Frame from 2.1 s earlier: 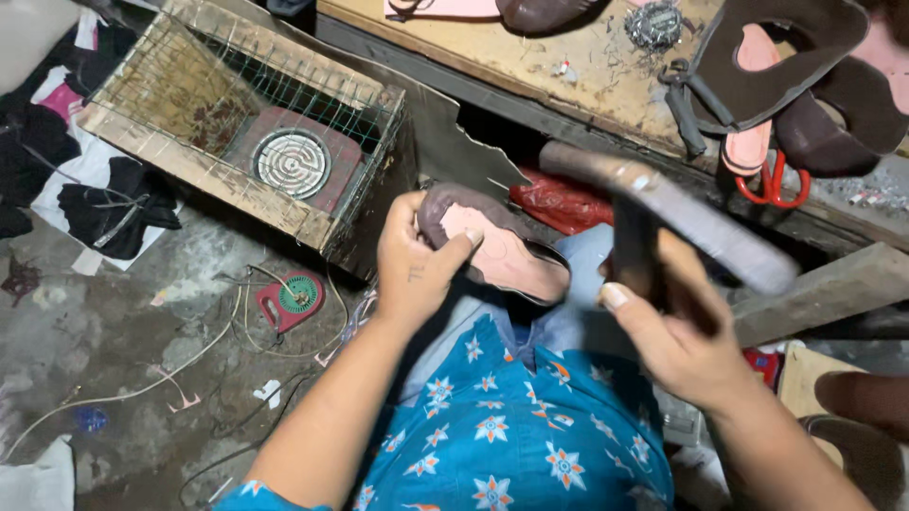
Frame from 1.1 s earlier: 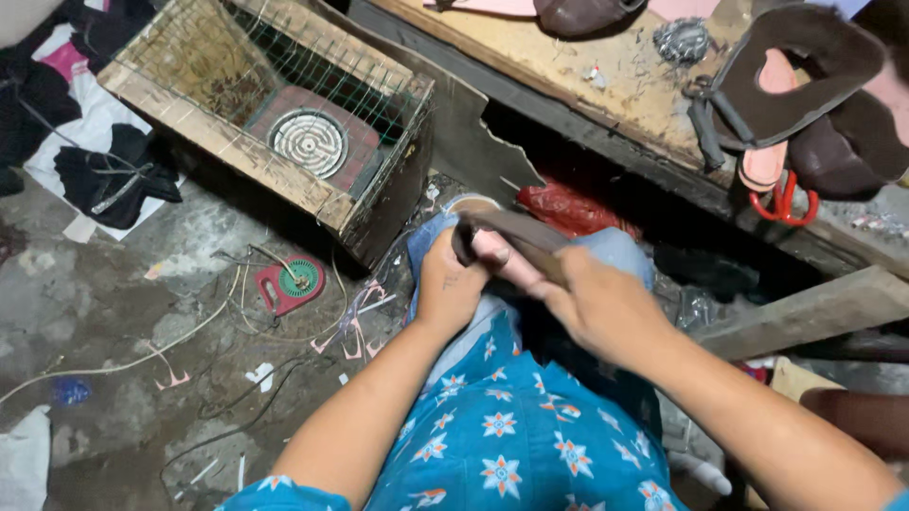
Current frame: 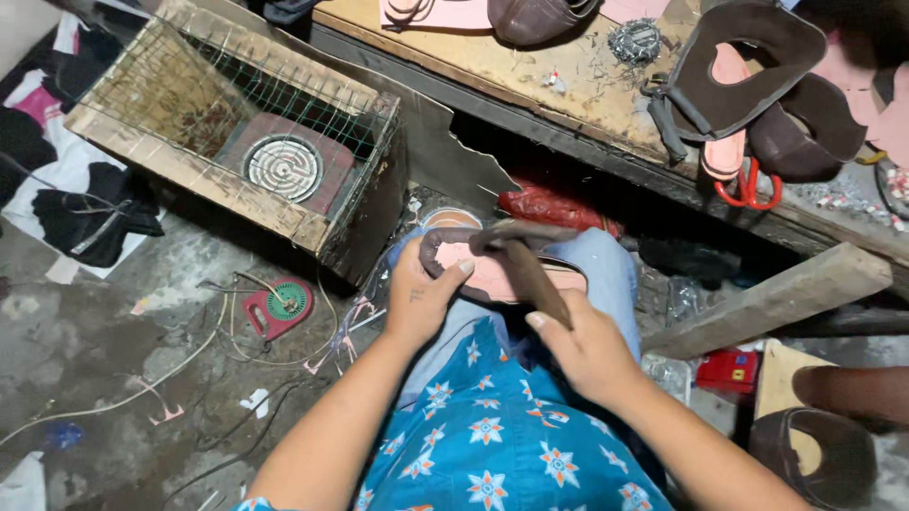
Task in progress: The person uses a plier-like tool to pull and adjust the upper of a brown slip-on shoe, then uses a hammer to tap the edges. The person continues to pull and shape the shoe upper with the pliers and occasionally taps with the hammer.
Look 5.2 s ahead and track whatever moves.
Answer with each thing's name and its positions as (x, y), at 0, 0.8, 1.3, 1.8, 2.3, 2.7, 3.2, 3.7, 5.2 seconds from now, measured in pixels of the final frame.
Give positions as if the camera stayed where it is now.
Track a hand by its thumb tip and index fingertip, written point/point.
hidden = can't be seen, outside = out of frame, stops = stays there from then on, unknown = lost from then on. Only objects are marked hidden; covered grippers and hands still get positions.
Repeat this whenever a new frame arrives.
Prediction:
brown slip-on shoe on a last: (490, 270) (449, 244) (529, 235) (492, 272) (521, 215) (486, 249) (502, 222) (513, 226) (499, 162)
wooden-handled hammer: (528, 270) (563, 239) (652, 217) (648, 295) (642, 185) (610, 119) (626, 133) stops
left hand: (469, 264)/(453, 240) (453, 263)/(433, 210) (524, 270)/(520, 209) (559, 294)/(573, 250) (522, 229)/(518, 188) (462, 219)/(476, 190) (497, 197)/(489, 179) (496, 205)/(507, 176) (436, 123)/(476, 113)
right hand: (541, 319)/(552, 308) (560, 285)/(577, 224) (643, 275)/(665, 214) (648, 333)/(667, 299) (643, 229)/(654, 179) (608, 153)/(613, 109) (525, 251)/(540, 217) (561, 255)/(552, 234) (581, 234)/(577, 218)

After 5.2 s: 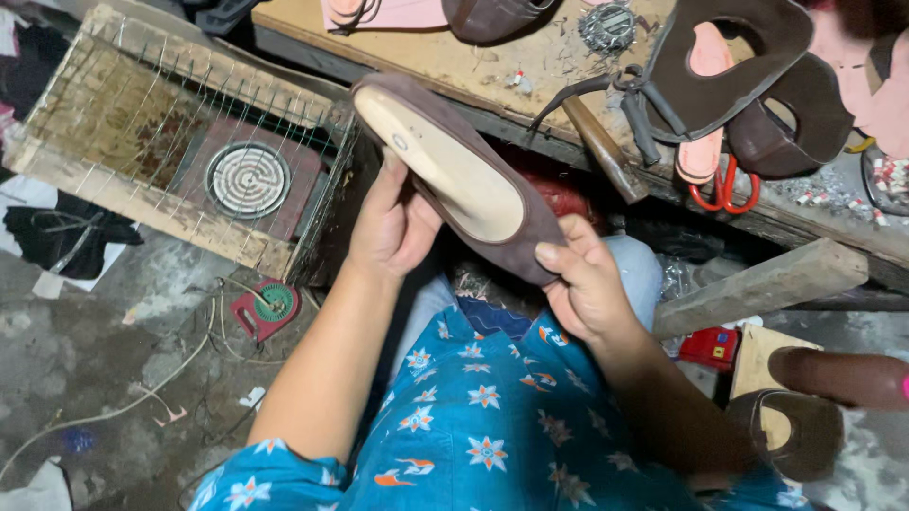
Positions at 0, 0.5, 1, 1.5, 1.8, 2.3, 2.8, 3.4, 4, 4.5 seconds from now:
brown slip-on shoe on a last: (462, 177) (442, 184) (442, 178) (450, 196) (464, 249) (492, 279) (488, 281) (437, 244) (434, 268) (437, 266)
left hand: (388, 147)/(434, 126) (396, 120)/(436, 123) (395, 116)/(436, 121) (414, 144)/(444, 145) (454, 228)/(471, 197) (480, 301)/(499, 254) (481, 292)/(492, 254) (299, 242)/(376, 201) (358, 286)/(368, 303) (425, 273)/(418, 249)
right hand: (552, 245)/(548, 227) (518, 266)/(482, 276) (514, 274)/(482, 277) (515, 269)/(493, 254) (531, 241)/(523, 198) (535, 271)/(515, 203) (521, 263)/(516, 203) (541, 252)/(520, 228) (506, 183)/(485, 242) (453, 270)/(449, 242)

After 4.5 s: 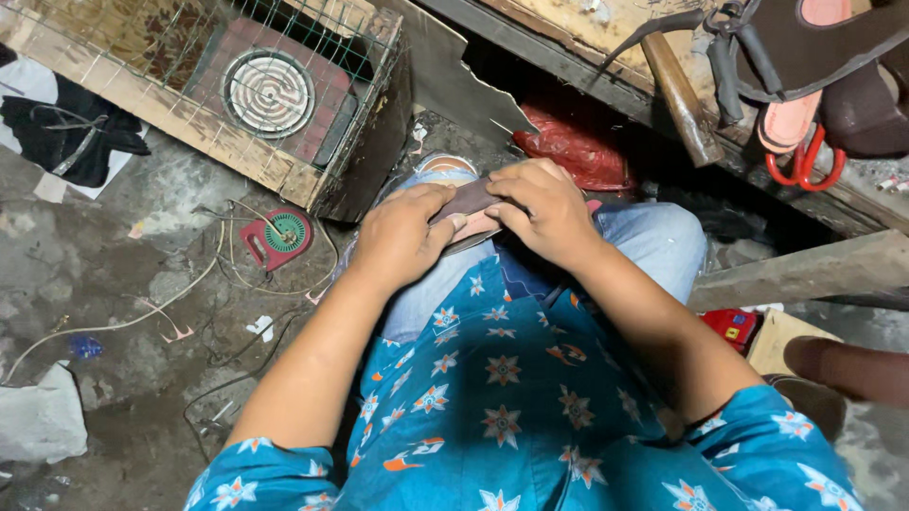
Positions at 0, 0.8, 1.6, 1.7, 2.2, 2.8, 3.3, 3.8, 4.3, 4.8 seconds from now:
brown slip-on shoe on a last: (472, 213) (433, 213) (466, 215) (469, 212) (472, 218) (463, 172) (464, 191) (477, 220) (495, 184) (525, 198)
grey-handled metal pincers: (734, 60) (734, 60) (734, 60) (734, 60) (734, 60) (734, 60) (723, 49) (814, 41) (553, 257) (565, 257)
left hand: (458, 219)/(452, 193) (403, 179)/(363, 129) (478, 199)/(466, 117) (492, 212)/(467, 113) (497, 217)/(480, 123) (479, 203)/(461, 101) (482, 237)/(443, 111) (485, 252)/(478, 159) (505, 206)/(496, 124) (532, 220)/(529, 143)
right hand: (489, 219)/(489, 189) (489, 205)/(484, 192) (495, 175)/(487, 160) (501, 168)/(495, 158) (501, 186)/(499, 167) (600, 106)/(610, 70) (711, 52)/(751, 30) (749, 104)/(785, 49) (532, 272)/(522, 257) (562, 285)/(555, 265)

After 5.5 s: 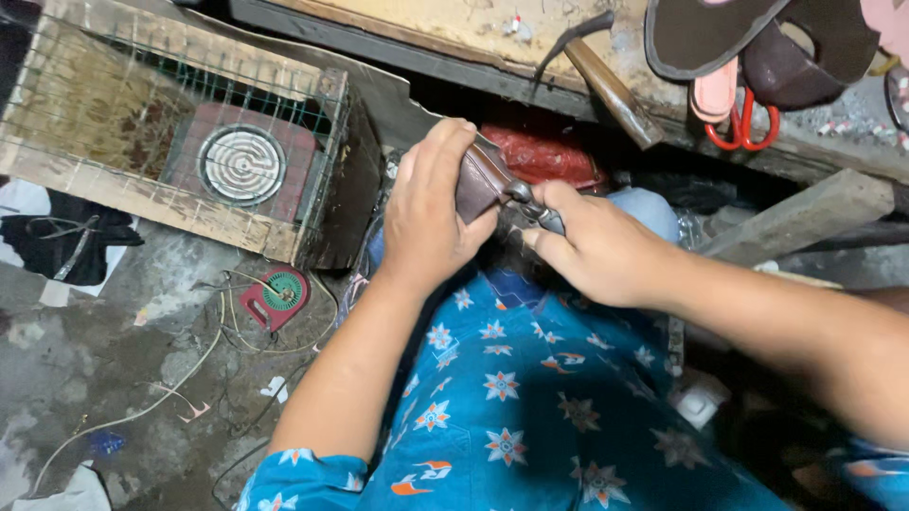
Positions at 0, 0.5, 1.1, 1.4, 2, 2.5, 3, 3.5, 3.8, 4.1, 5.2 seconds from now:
brown slip-on shoe on a last: (481, 182) (433, 160) (524, 222) (512, 225) (510, 231) (519, 222) (555, 199) (444, 213) (463, 218) (453, 207) (431, 179)
grey-handled metal pincers: (535, 216) (468, 138) (577, 281) (581, 281) (598, 294) (590, 290) (604, 291) (506, 268) (517, 261) (506, 255) (498, 250)
left hand: (495, 212)/(470, 128) (439, 130)/(413, 59) (561, 222)/(575, 186) (569, 229)/(575, 195) (562, 247)/(581, 211) (557, 238)/(591, 201) (551, 229)/(577, 147) (454, 248)/(429, 160) (474, 250)/(442, 166) (462, 238)/(435, 155) (431, 193)/(409, 114)
right hand: (528, 237)/(532, 206) (459, 158)/(468, 131) (572, 268)/(558, 255) (578, 267)/(559, 261) (576, 279)/(572, 287) (581, 275)/(555, 264) (582, 306)/(581, 262) (506, 301)/(481, 259) (517, 295)/(511, 247) (491, 263)/(499, 243) (501, 271)/(484, 263)

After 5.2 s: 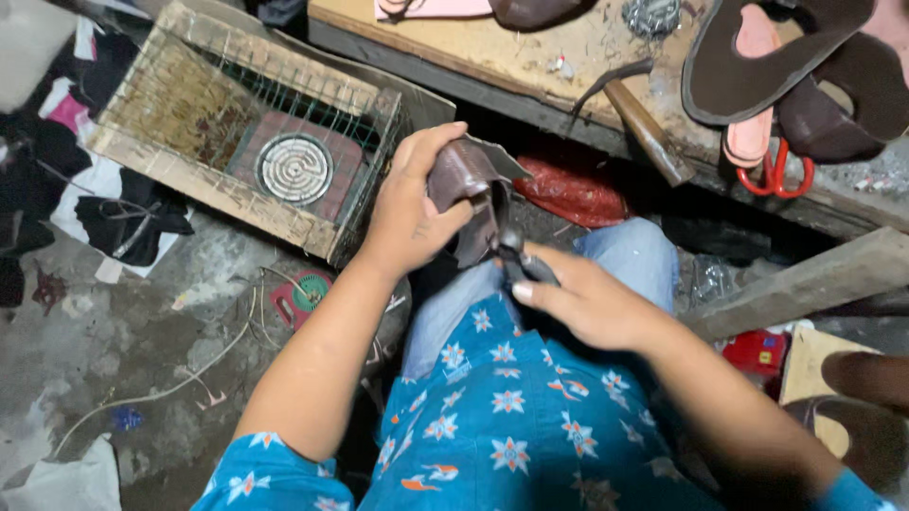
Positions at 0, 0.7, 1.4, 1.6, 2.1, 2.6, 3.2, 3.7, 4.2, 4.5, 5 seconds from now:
brown slip-on shoe on a last: (466, 192) (459, 284) (460, 292) (463, 292) (454, 236) (449, 250) (461, 244) (449, 246) (445, 248) (461, 239) (490, 294)
grey-handled metal pincers: (523, 263) hidden hidden hidden hidden (633, 348) stops
flat brown shoe upper with pink insole: (764, 57) (764, 57) (764, 57) (764, 57) (764, 57) (752, 75) (788, 57) (768, 56) (722, 49) stops
curved dark brown shoe upper: (844, 105) (844, 105) (844, 105) (844, 105) (844, 105) (844, 105) (844, 105) (844, 105) (893, 104) (879, 93) (847, 96)
left hand: (465, 205)/(454, 130) (440, 207)/(446, 184) (436, 206)/(440, 209) (441, 203)/(444, 209) (459, 245)/(428, 169) (461, 285)/(431, 199) (468, 281)/(451, 194) (453, 280)/(430, 194) (454, 282)/(423, 196) (474, 276)/(438, 184) (513, 328)/(467, 230)
right hand: (523, 287)/(507, 279) (550, 291)/(548, 260) (448, 188)/(457, 190) (453, 187)/(463, 191) (491, 193)/(487, 178) (713, 161)/(732, 131) (812, 79)/(828, 26) (715, 112)/(758, 55) (821, 85)/(844, 66) (766, 88)/(778, 62) (769, 62)/(776, 58)

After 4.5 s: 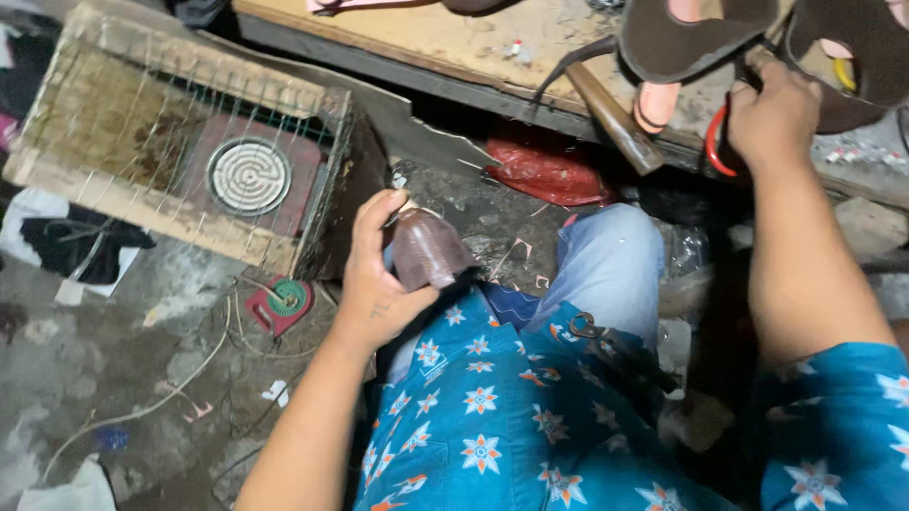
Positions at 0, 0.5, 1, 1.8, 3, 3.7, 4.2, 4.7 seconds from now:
brown slip-on shoe on a last: (426, 248) (460, 306) (434, 272) (484, 280) (446, 276) (407, 249) (419, 244) (456, 260)
curved dark brown shoe upper: (849, 64) (817, 72) (774, 82) stops
thin metal pick tool: hidden hidden hidden (581, 283) hidden (505, 277) (483, 277) (499, 284)
left hand: (444, 285)/(396, 193) (487, 336)/(429, 245) (466, 307)/(399, 217) (460, 307)/(458, 252) (401, 251)/(400, 241) (440, 285)/(358, 191) (447, 273)/(394, 194) (470, 286)/(440, 208)
right hand: (735, 59)/(746, 30) (737, 30)/(744, 24) (821, 123)/(807, 126) (534, 292)/(521, 284) (490, 289)/(481, 301) (536, 273)/(507, 269) (508, 291)/(489, 276) (512, 284)/(502, 280)

